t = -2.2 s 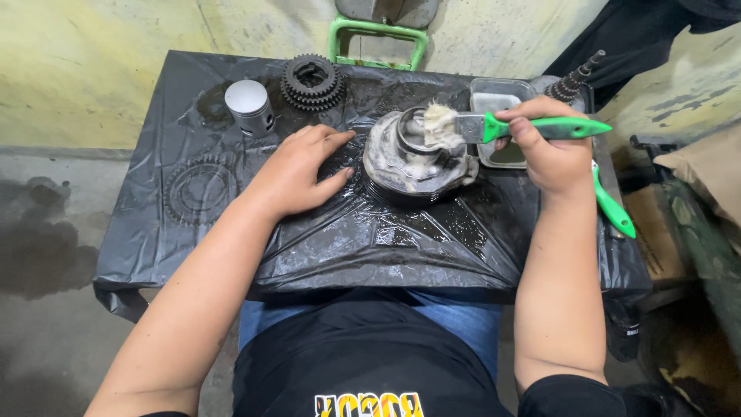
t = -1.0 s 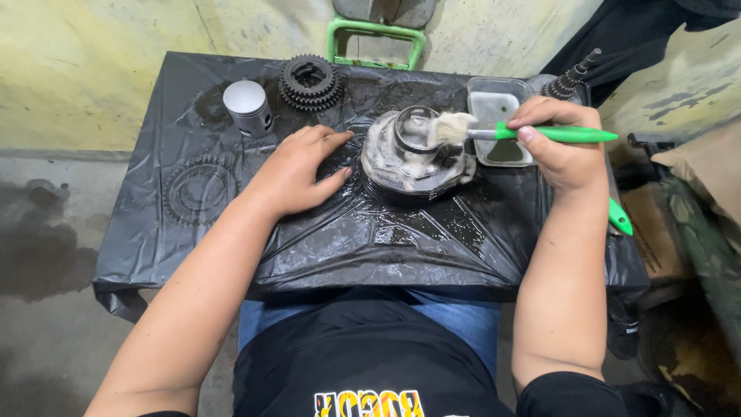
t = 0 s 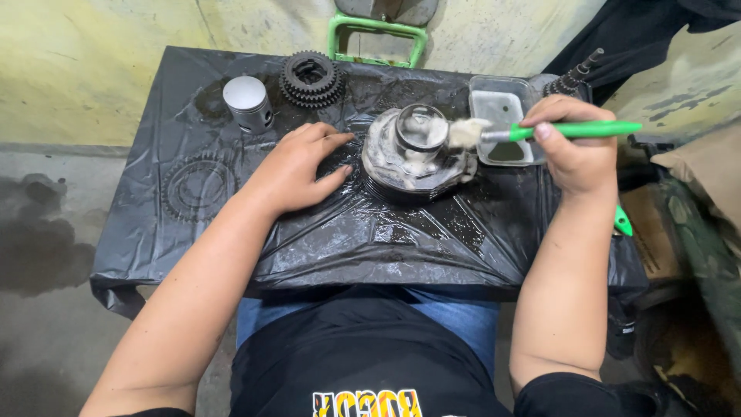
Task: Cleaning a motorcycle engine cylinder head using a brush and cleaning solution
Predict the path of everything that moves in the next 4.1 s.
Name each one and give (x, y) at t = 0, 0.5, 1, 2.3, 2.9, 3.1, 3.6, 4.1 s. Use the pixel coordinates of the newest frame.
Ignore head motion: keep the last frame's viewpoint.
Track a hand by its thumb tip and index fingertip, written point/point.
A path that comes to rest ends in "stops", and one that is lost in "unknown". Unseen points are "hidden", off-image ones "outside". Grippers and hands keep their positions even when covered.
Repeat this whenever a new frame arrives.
green-handled paintbrush: (524, 133) (497, 105) (497, 105) (510, 109) (500, 111) (517, 112) (514, 102) (530, 96)
left hand: (349, 170)/(353, 135) (349, 170)/(352, 142) (350, 171)/(353, 145) (349, 172)/(351, 149) (350, 172)/(350, 151) (349, 172)/(350, 150) (347, 153)/(349, 114) (404, 156)/(405, 96)
right hand: (536, 125)/(527, 120) (533, 92)/(512, 96) (526, 88)/(507, 97) (546, 84)/(529, 96) (536, 91)/(521, 103) (544, 89)/(536, 105) (544, 92)/(540, 96) (567, 78)/(555, 89)

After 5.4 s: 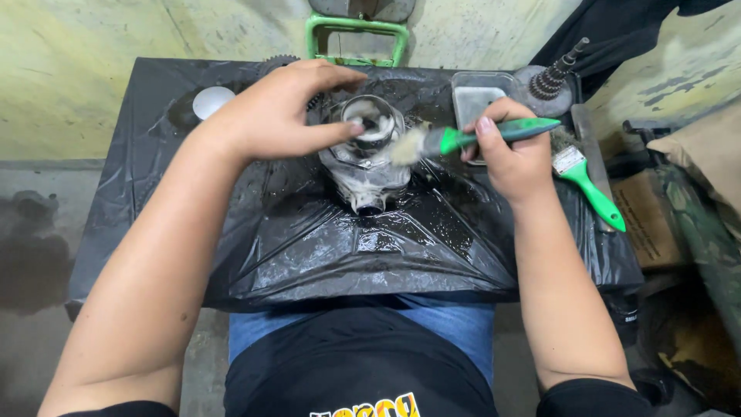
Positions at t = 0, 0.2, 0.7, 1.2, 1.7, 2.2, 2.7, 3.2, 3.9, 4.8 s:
green-handled paintbrush: (459, 139) (456, 158) (453, 153) (415, 177) (420, 161) (425, 168) (431, 162) (439, 131) (461, 110) (457, 126)
left hand: (353, 131)/(363, 76) (373, 136)/(372, 88) (374, 139)/(375, 90) (369, 149)/(372, 93) (372, 155)/(360, 105) (376, 155)/(359, 99) (376, 148)/(379, 91) (387, 140)/(381, 94) stops
right hand: (480, 121)/(474, 132) (478, 127)/(471, 142) (469, 141)/(465, 156) (429, 149)/(427, 172) (437, 141)/(441, 167) (443, 151)/(441, 171) (454, 146)/(448, 160) (461, 115)/(456, 131) (487, 88)/(471, 105) (482, 98)/(465, 114)

